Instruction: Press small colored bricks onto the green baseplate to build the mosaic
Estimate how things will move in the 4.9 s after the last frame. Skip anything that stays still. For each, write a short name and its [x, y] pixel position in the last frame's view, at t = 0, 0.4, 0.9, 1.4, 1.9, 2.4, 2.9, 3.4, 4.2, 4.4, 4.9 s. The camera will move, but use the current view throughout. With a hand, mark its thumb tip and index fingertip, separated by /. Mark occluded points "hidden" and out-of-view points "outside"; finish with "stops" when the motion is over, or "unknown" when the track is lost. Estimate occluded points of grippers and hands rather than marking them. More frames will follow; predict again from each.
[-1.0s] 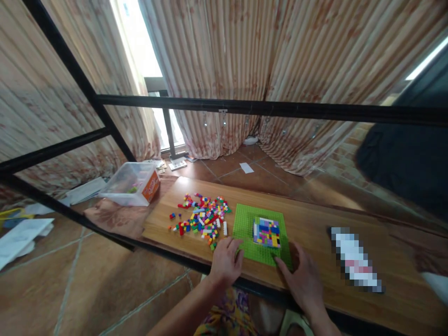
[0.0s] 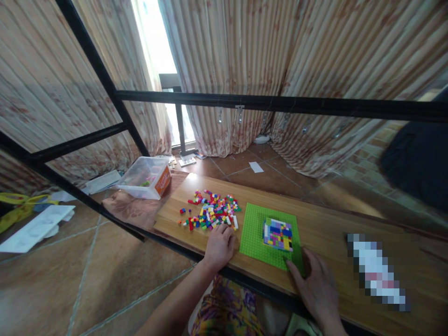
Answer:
long red brick: [191, 224] [191, 224] [191, 224] [195, 216] [259, 247] [278, 256] [271, 258] [285, 244] [285, 232] stops
left hand: [234, 237]/[237, 237] [243, 240]/[249, 236] [194, 229]/[192, 211] [196, 222]/[194, 207] [256, 255]/[255, 232] [272, 268]/[280, 252] [266, 258]/[271, 249] [269, 248]/[273, 240] [272, 239]/[281, 231] stops
right hand: [290, 262]/[302, 250] [290, 264]/[300, 252] [291, 264]/[300, 253] [290, 262]/[299, 252] [290, 261]/[289, 250] [278, 262]/[270, 256] [275, 268]/[268, 264] [286, 250]/[284, 256] [282, 238]/[284, 247] [283, 238]/[286, 247] [286, 226]/[294, 227]

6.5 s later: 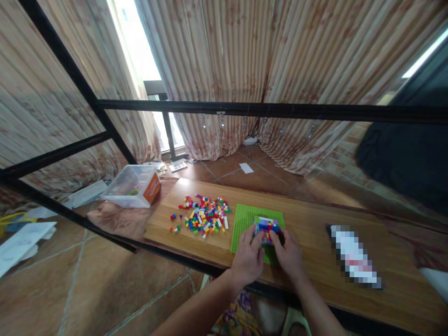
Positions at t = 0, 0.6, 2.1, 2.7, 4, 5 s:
long white brick: [226, 222] [226, 222] [229, 223] [254, 220] [261, 222] [262, 227]
left hand: [260, 251]/[265, 234] [224, 226]/[226, 217] [227, 227]/[231, 217] [248, 228]/[263, 220] [259, 223]/[263, 228] [256, 219]/[256, 219]
right hand: [272, 233]/[276, 229] [285, 233]/[277, 228] [291, 234]/[277, 230] [289, 234]/[277, 230] [281, 238]/[276, 231] [269, 221]/[273, 225]

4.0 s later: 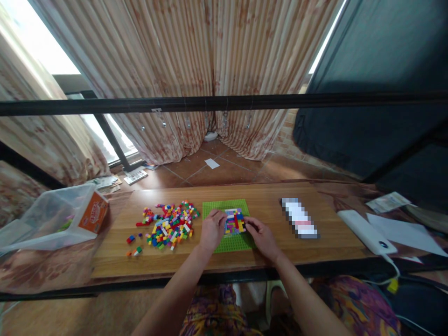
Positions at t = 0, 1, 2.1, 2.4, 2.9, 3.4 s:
left hand: [225, 218]/[229, 221] [222, 214]/[222, 214] [200, 248]/[202, 244] [162, 254]/[164, 249] [159, 246]/[161, 244] [163, 248]/[166, 246]
right hand: [246, 225]/[242, 220] [234, 212]/[239, 214] [256, 225]/[251, 225] [218, 248]/[214, 248] [192, 240]/[191, 234] [196, 244]/[191, 243]

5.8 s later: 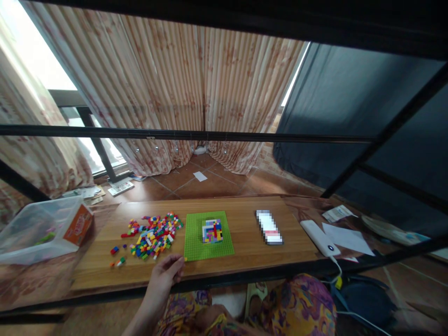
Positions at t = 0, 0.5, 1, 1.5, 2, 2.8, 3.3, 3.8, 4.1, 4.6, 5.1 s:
small yellow brick: [186, 259] [171, 269] [200, 260] [211, 259] [222, 247] [218, 231] [218, 231] stops
left hand: [186, 259]/[182, 261] [173, 265]/[169, 267] [202, 260]/[198, 261] [212, 261]/[210, 261] [204, 253]/[204, 254] [197, 246]/[199, 246] stops

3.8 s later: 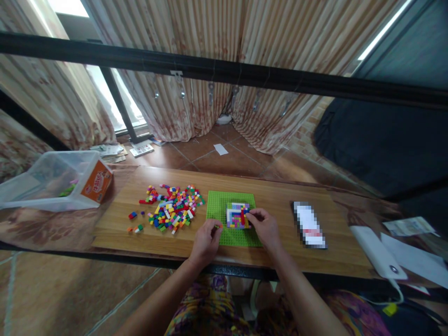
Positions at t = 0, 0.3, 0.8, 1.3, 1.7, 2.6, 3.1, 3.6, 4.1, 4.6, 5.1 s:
small orange brick: [220, 227] [221, 226] [220, 225] [222, 225] [225, 226] [247, 216] [252, 217] [247, 216] stops
left hand: [221, 229]/[222, 230] [220, 229]/[223, 230] [220, 229]/[222, 229] [219, 230]/[224, 228] [221, 231]/[222, 232] [221, 230]/[222, 232] [221, 230]/[222, 233] [221, 231]/[222, 234] [206, 232]/[208, 233] [177, 232]/[178, 228] [182, 228]/[184, 223]
right hand: [246, 213]/[249, 215] [245, 213]/[249, 215] [248, 214]/[249, 215] [224, 225]/[219, 226] [228, 227]/[224, 228] [247, 214]/[247, 219] [253, 213]/[250, 219] [247, 213]/[247, 219] [261, 217]/[256, 221] [262, 222]/[255, 226] [260, 222]/[254, 226]

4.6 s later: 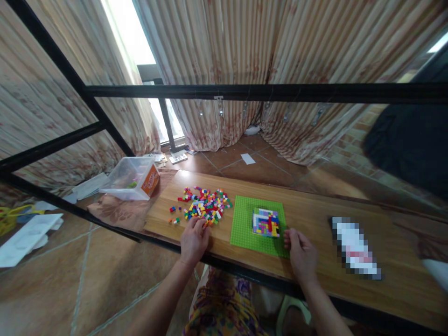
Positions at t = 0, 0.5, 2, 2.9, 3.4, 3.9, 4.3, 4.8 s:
small yellow brick: hidden hidden [254, 268] [259, 289] [261, 291] [286, 261] [282, 223] [277, 221]
left hand: [207, 227]/[208, 224] [211, 224]/[214, 220] [249, 273]/[254, 275] [266, 297]/[256, 296] [265, 296]/[258, 296] [232, 236]/[233, 233] [232, 231]/[234, 230] [231, 230]/[234, 230]
right hand: [291, 230]/[284, 234] [289, 230]/[282, 234] [250, 268]/[249, 264] [258, 291]/[258, 295] [267, 291]/[258, 287] [289, 261]/[282, 258] [284, 225]/[280, 224] [278, 223]/[276, 220]

